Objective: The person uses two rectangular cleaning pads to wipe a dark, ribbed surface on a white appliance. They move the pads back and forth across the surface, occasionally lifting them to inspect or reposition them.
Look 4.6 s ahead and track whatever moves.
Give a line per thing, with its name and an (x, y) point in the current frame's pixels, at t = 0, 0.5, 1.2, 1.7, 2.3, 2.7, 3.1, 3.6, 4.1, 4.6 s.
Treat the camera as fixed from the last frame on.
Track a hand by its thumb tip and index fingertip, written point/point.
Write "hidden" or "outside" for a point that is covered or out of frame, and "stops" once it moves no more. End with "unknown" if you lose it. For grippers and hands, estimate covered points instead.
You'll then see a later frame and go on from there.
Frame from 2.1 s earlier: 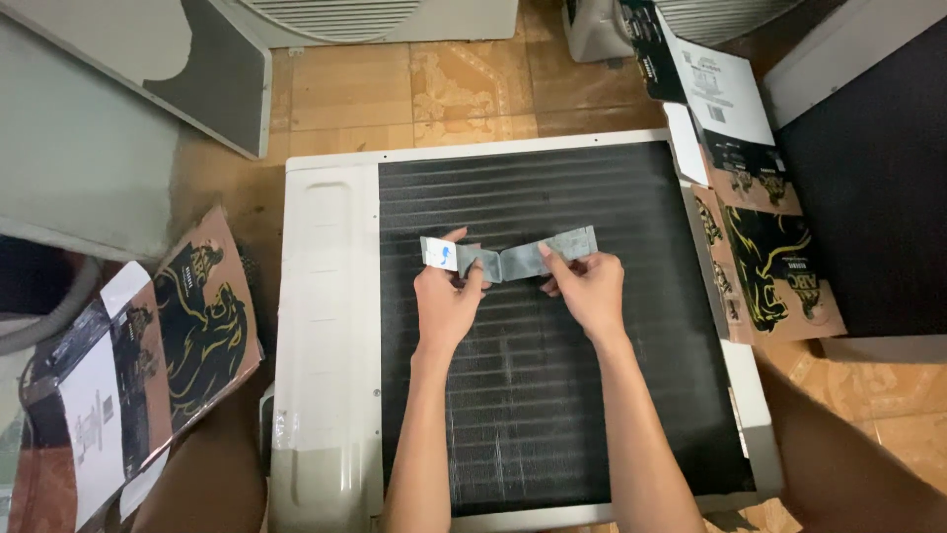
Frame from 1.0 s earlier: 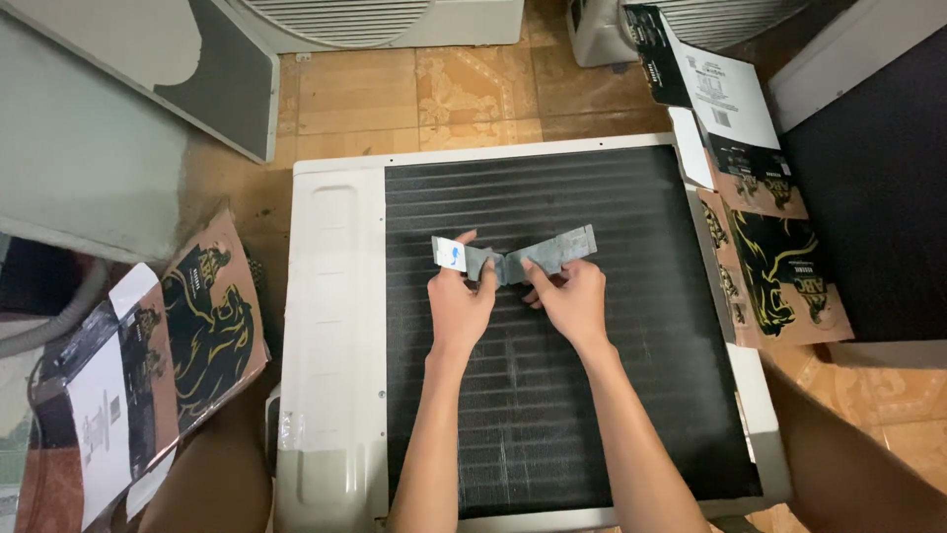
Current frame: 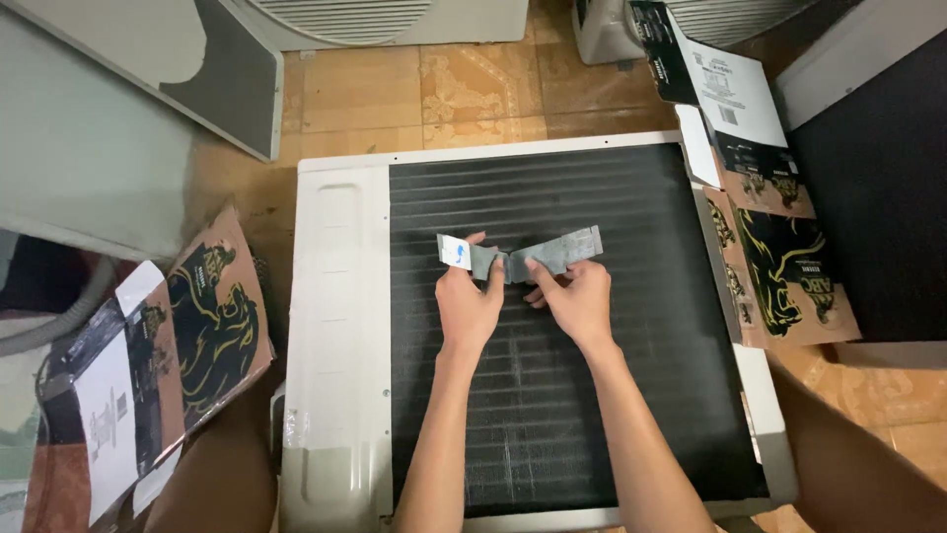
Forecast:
right hand: (524, 261)/(538, 302) (517, 258)/(539, 299) (530, 261)/(545, 290) (525, 256)/(547, 296) (526, 260)/(551, 297) (526, 260)/(545, 302) (524, 263)/(538, 295) (524, 261)/(540, 297) (526, 262)/(530, 287) (535, 258)/(541, 282)

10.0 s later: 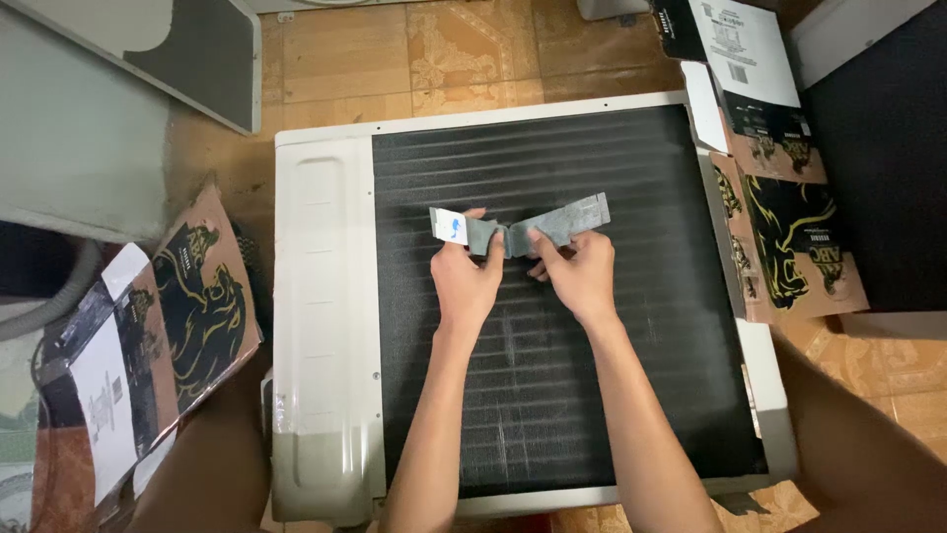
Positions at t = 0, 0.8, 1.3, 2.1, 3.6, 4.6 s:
gray pad with white and blue label: (468, 231) (466, 231) (469, 232) (448, 233) (485, 237) (495, 258)
plain gray rectangular pad: (559, 225) (561, 225) (560, 223) (576, 218) (539, 268) (593, 302)
left hand: (496, 237)/(481, 214) (492, 235)/(478, 214) (496, 237)/(482, 215) (475, 232)/(462, 211) (483, 244)/(467, 196) (544, 288)/(483, 207)
right hand: (526, 226)/(540, 268) (526, 229)/(532, 261) (529, 230)/(539, 266) (549, 226)/(556, 263) (524, 280)/(536, 222) (608, 306)/(612, 264)

